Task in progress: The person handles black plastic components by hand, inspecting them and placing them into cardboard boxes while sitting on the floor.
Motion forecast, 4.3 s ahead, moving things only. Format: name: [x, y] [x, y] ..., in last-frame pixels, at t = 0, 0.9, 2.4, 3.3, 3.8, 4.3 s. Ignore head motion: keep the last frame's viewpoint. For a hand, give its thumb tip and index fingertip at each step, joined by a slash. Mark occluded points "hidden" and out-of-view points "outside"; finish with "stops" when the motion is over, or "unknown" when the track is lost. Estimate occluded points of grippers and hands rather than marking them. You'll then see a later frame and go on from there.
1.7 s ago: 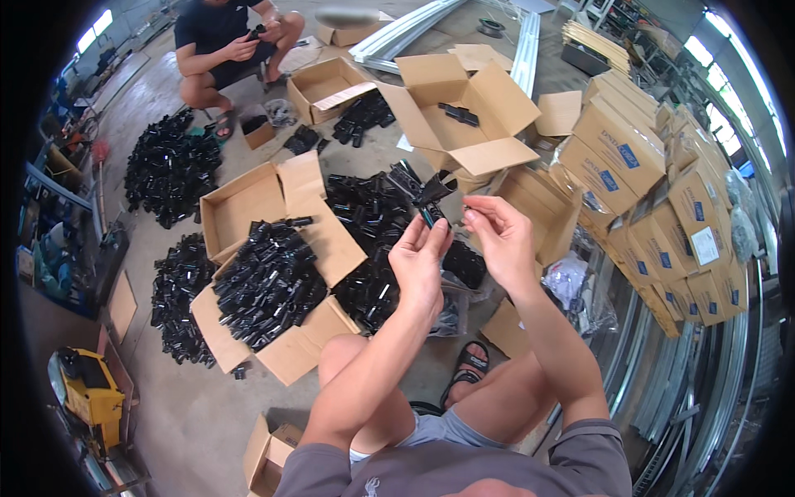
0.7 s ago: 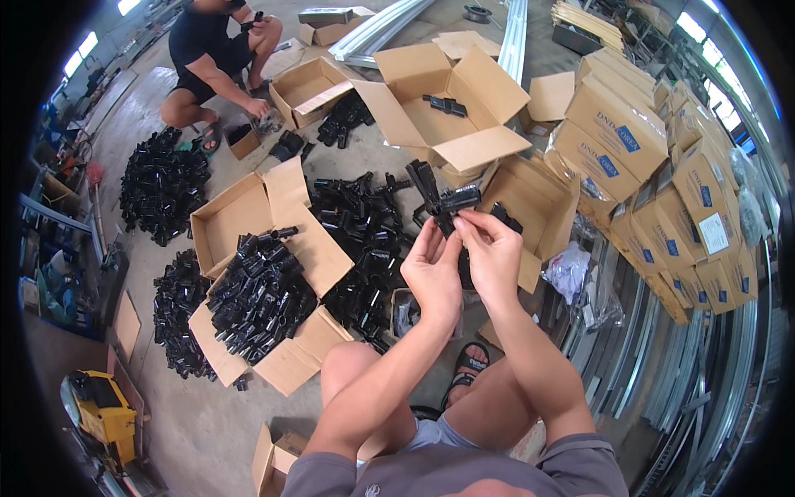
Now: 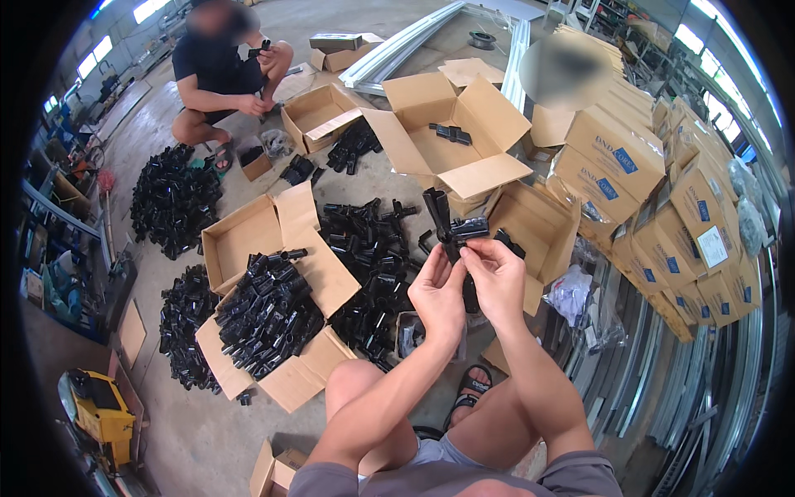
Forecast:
black pipe joint assembly: [450, 230] [453, 229] [465, 235] [461, 275] [463, 280] [466, 287]
left hand: [463, 259]/[441, 243] [464, 259]/[444, 242] [470, 269]/[451, 251] [439, 254]/[475, 262] [459, 272]/[467, 267] [470, 301]/[465, 281]
right hand: [466, 251]/[468, 245] [466, 249]/[472, 243] [465, 252]/[471, 254] [474, 270]/[484, 262] [476, 287]/[481, 273] [479, 286]/[476, 277]

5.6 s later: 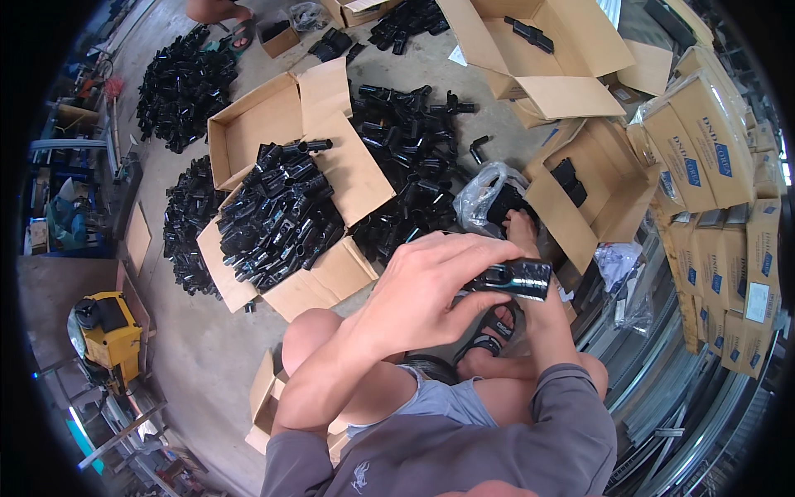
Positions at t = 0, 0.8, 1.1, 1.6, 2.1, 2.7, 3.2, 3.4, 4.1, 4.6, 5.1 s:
black pipe joint assembly: [503, 278] [511, 246] [517, 261] [516, 262] [521, 260] [527, 261] [539, 278] [533, 274] [514, 288] [504, 300] [489, 295]
left hand: [496, 299]/[514, 252] [491, 264]/[499, 232] [501, 278]/[506, 250] [503, 277]/[509, 245] [521, 277]/[519, 247] [526, 266]/[522, 247] [526, 294]/[529, 264] [528, 290]/[529, 261] [525, 274]/[523, 279] [519, 297]/[532, 287] [503, 285]/[515, 279]
right hand: [508, 223]/[507, 219] [550, 235]/[549, 211] [538, 278]/[529, 249] [538, 265]/[548, 237] [547, 256]/[538, 233] [561, 251]/[544, 239] [580, 285]/[570, 249] [574, 275]/[567, 246] [555, 273]/[558, 253] [529, 286]/[545, 262] [555, 226]/[543, 224]

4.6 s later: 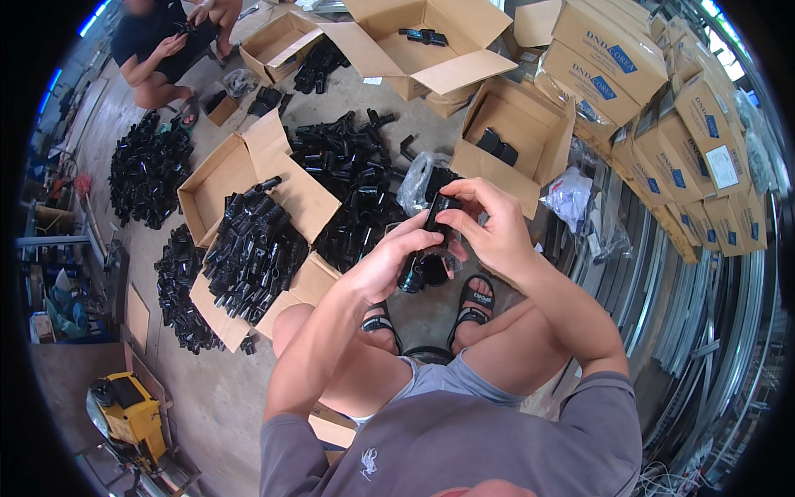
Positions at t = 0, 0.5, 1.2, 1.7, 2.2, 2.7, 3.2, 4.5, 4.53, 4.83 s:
black pipe joint assembly: [429, 236] [415, 237] [368, 200] [390, 203] [429, 220] [439, 224] [443, 225] [452, 227] stops
left hand: [436, 226]/[454, 221] [419, 221]/[435, 219] [356, 176]/[378, 180] [362, 174]/[393, 182] [411, 192]/[437, 204] [423, 194]/[442, 212] [424, 198]/[436, 215] [437, 204]/[435, 216] stops
right hand: [443, 216]/[450, 192] [467, 173]/[460, 178] [423, 250]/[423, 252] [419, 227]/[418, 222] [448, 210]/[445, 198] [455, 217]/[451, 204] [452, 217]/[454, 210] [455, 214]/[459, 219] stops

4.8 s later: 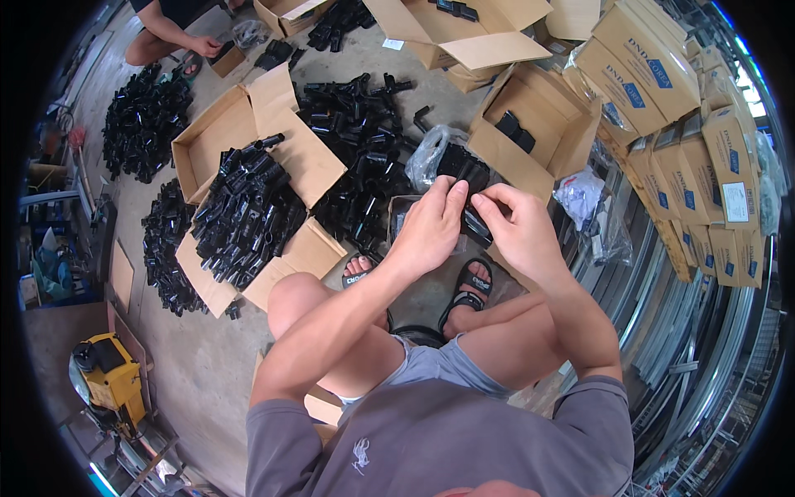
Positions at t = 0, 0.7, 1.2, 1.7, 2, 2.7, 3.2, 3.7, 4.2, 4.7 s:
black pipe joint assembly: [472, 211] [476, 187] [473, 181] [470, 185] [478, 184] [469, 175] [474, 175] [482, 171] [459, 179] [330, 209]
left hand: [462, 187]/[458, 194] [465, 189]/[459, 174] [462, 192]/[457, 174] [462, 194]/[457, 173] [465, 194]/[461, 170] [467, 187]/[460, 168] [468, 186]/[461, 170] [479, 182]/[470, 166] [468, 197]/[450, 179] [384, 202]/[366, 186]
right hand: [478, 201]/[480, 201] [475, 199]/[475, 191] [479, 204]/[482, 193] [481, 199]/[484, 187] [481, 199]/[483, 189] [477, 190]/[479, 181] [478, 193]/[480, 181] [500, 179]/[490, 170] [500, 201]/[504, 172] [464, 267]/[462, 230]

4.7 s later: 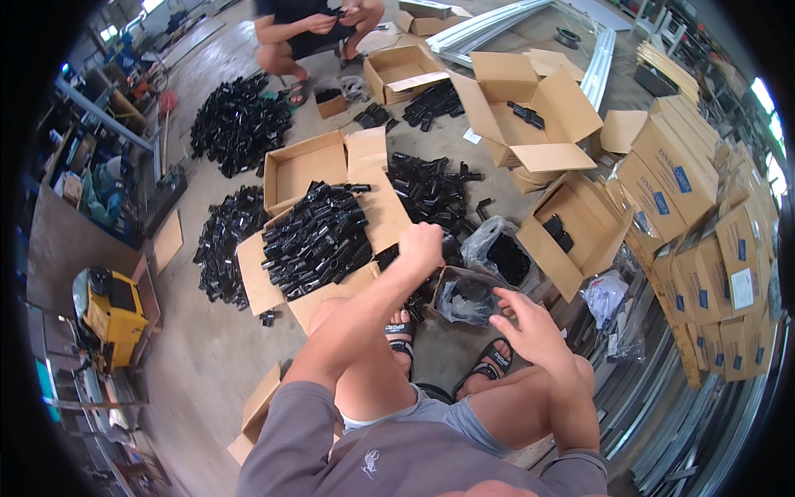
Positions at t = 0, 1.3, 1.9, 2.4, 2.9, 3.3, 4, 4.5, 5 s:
cardboard divider sheet: [309, 174] [309, 174] [309, 174] [309, 174] [309, 174] [309, 174] [306, 183] [282, 157] [259, 170]
left hand: [441, 263]/[429, 247] [483, 372]/[497, 356] [497, 361]/[512, 338] [500, 352]/[513, 327] [419, 192]/[415, 176] [320, 170]/[313, 178] [345, 181]/[329, 163] [298, 148]/[295, 140] [255, 159]/[249, 163]
right hand: [496, 320]/[500, 292] [565, 240]/[566, 236] [510, 228]/[516, 228] [474, 227]/[477, 221] [495, 255]/[495, 240] [504, 333]/[505, 315] [512, 302]/[512, 291] [506, 291]/[507, 284] [508, 292]/[508, 283]

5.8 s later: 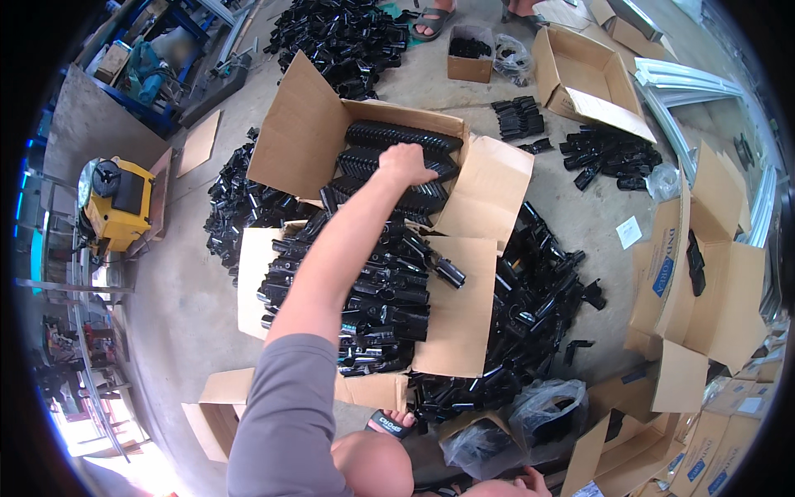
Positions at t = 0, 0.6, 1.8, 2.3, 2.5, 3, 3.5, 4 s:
nested stack of black joint halves: [404, 199] [402, 196] [395, 196] [394, 195] [391, 194] [399, 203] [387, 202] [400, 203]
left hand: [434, 176]/[414, 159] [421, 217]/[399, 187] [439, 217]/[408, 184] [439, 212]/[412, 190] [439, 209]/[419, 192] [434, 202]/[409, 181] [396, 174]/[378, 170] [413, 194]/[400, 171]
right hand: [511, 481]/[526, 467] [523, 482]/[532, 466] [525, 479]/[533, 465] [521, 484]/[531, 469] [521, 485]/[531, 469] [514, 492]/[525, 477] outside/[527, 480] outside/[526, 483]

